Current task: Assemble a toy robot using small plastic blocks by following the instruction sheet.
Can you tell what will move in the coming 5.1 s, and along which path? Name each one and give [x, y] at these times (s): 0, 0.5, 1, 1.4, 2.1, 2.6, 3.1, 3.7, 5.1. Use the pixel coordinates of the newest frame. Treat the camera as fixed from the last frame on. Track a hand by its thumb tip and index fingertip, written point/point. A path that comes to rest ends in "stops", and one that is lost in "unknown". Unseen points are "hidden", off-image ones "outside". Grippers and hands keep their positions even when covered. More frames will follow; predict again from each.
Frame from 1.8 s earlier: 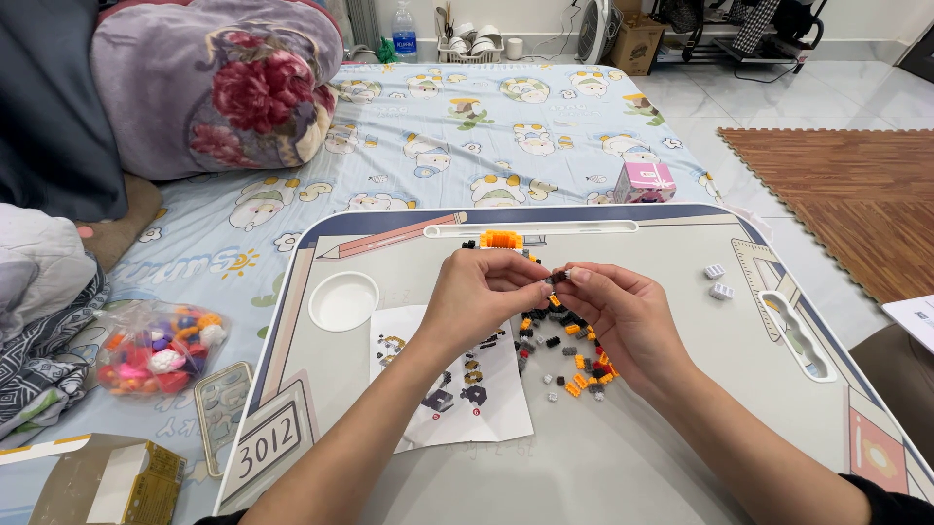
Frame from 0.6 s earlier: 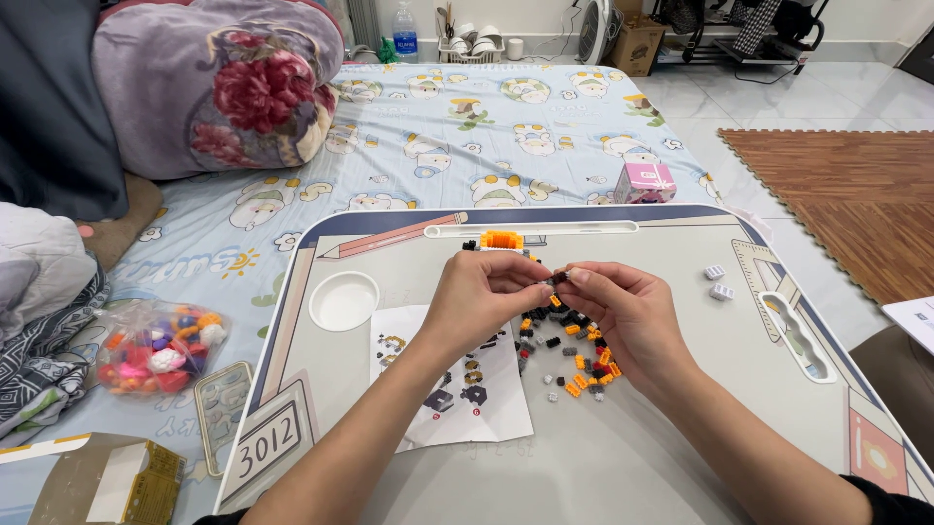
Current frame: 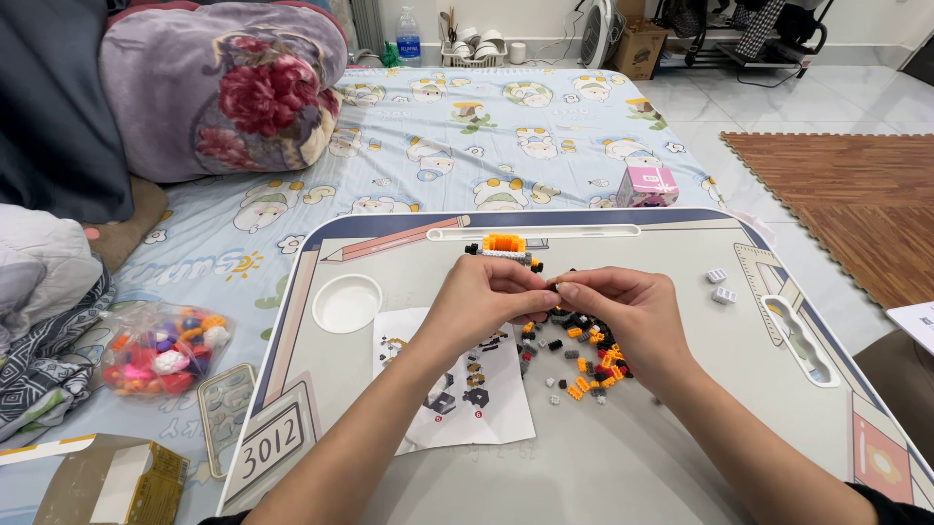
small gray and black block assembly: [555, 286] [556, 285] [551, 287] [552, 281] [548, 292] [544, 293] [515, 293] [531, 301] [536, 306]
left hand: [551, 304]/[548, 290] [550, 293]/[553, 286] [541, 294]/[548, 292] [540, 287]/[543, 267] [543, 300]/[548, 277] [537, 302]/[540, 293] [523, 310]/[528, 294] [527, 310]/[535, 292] [532, 328]/[541, 314]
right hand: [561, 291]/[558, 278] [564, 287]/[562, 274] [563, 292]/[559, 281] [553, 289]/[544, 265] [562, 300]/[557, 287] [555, 297]/[547, 288] [556, 320]/[545, 312] [528, 355]/[532, 348] [562, 291]/[554, 280]

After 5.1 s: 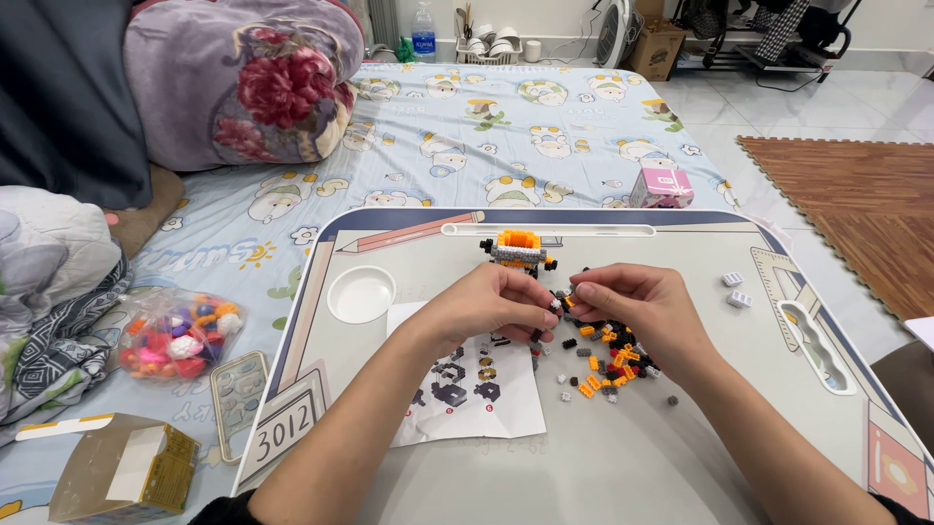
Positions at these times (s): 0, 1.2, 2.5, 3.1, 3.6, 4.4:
small gray and black block assembly: [555, 305] [566, 293] [574, 291] stops
left hand: [551, 327]/[559, 313] [570, 311]/[570, 306] [577, 308]/[574, 297] stops

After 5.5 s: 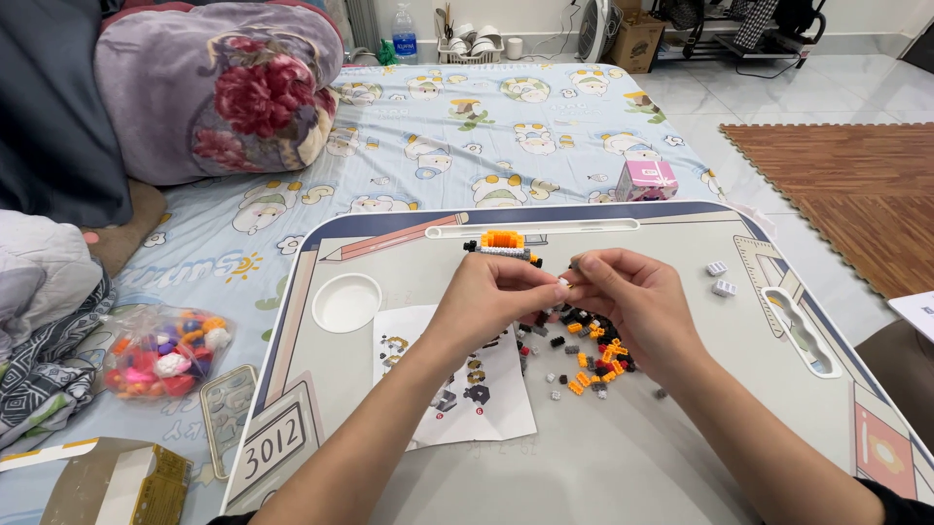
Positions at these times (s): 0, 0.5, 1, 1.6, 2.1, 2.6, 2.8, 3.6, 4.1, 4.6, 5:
small gray and black block assembly: [563, 281] [538, 276] [549, 285] [552, 281] [556, 277] [557, 279] [555, 279] [555, 279] [547, 286] [539, 295] [539, 305]
left hand: [566, 297]/[567, 287] [540, 286]/[541, 264] [550, 296]/[552, 274] [556, 293]/[553, 264] [559, 294]/[548, 277] [558, 295]/[544, 279] [557, 295]/[542, 279] [558, 297]/[547, 277] [542, 294]/[539, 276] [535, 303]/[536, 276] [538, 315]/[534, 280]
right hand: [581, 262]/[567, 261] [574, 314]/[570, 304] [565, 287]/[559, 281] [574, 273]/[566, 267] [567, 272]/[557, 273] [565, 275]/[558, 275] [563, 275]/[556, 274] [566, 278]/[559, 276] [553, 290]/[542, 280] [550, 300]/[540, 282] [543, 337]/[538, 293]

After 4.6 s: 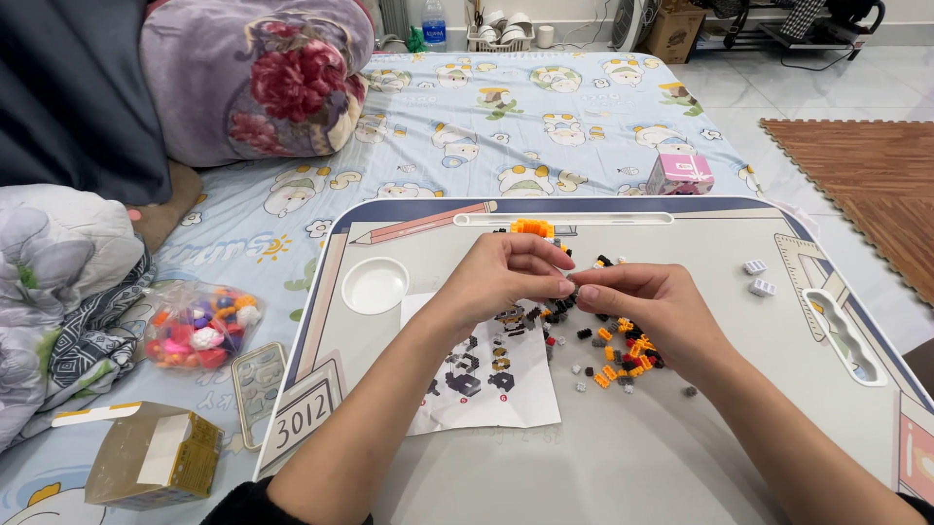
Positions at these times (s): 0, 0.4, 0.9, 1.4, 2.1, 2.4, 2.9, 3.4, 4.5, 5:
small gray and black block assembly: [571, 287] [571, 297] [569, 289] [524, 246] [499, 226] [500, 228] [520, 244] [538, 262] [558, 286] [562, 283]
left hand: [568, 294]/[569, 268] [570, 307]/[566, 272] [555, 300]/[558, 279] [506, 245]/[509, 234] [485, 218]/[489, 212] [485, 222]/[489, 215] [497, 242]/[506, 231] [527, 271]/[534, 256] [561, 306]/[562, 266] [567, 302]/[559, 258]
right hand: [582, 293]/[572, 274] [573, 330]/[569, 285] [586, 313]/[583, 280] [541, 363]/[539, 350] [522, 437]/[501, 384] [478, 380]/[481, 290] [618, 296]/[607, 290] [592, 299]/[592, 292] [575, 262]/[570, 257] [570, 267]/[560, 266]

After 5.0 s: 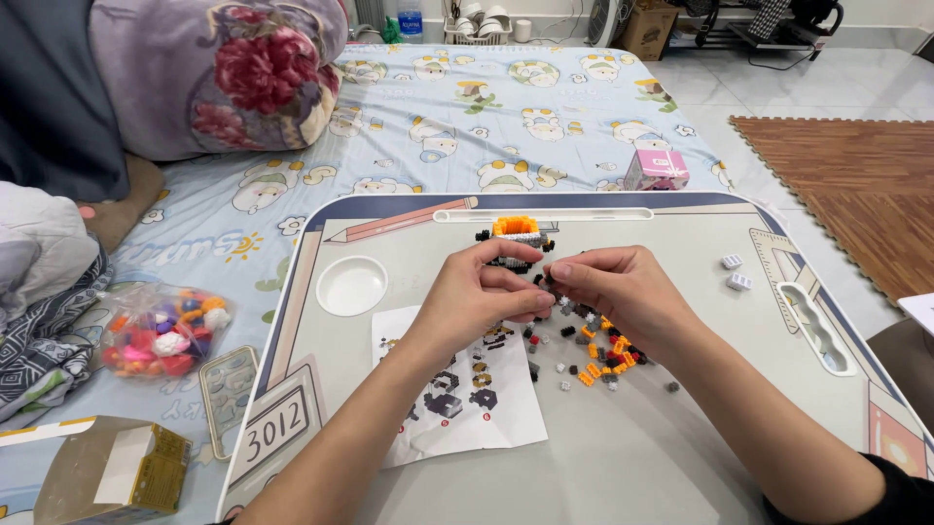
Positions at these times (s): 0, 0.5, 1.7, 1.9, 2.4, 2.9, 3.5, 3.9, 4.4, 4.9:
tiny dark block: [547, 270] [547, 270] [546, 272] [546, 273] [544, 272] [546, 271] [546, 269] [564, 256] hidden hidden
left hand: [551, 306]/[543, 261] [550, 302]/[540, 259] [551, 301]/[539, 260] [549, 302]/[538, 259] [551, 305]/[540, 262] [549, 302]/[539, 263] [548, 304]/[540, 266] [550, 305]/[547, 283] [545, 298]/[551, 276] [545, 295]/[540, 270]
right hand: [554, 270]/[543, 268] [553, 270]/[545, 267] [548, 273]/[544, 271] [552, 273]/[547, 271] [547, 274]/[542, 270] [551, 272]/[544, 268] [550, 272]/[544, 266] [570, 256]/[561, 253] [566, 281]/[551, 264] [559, 276]/[547, 266]

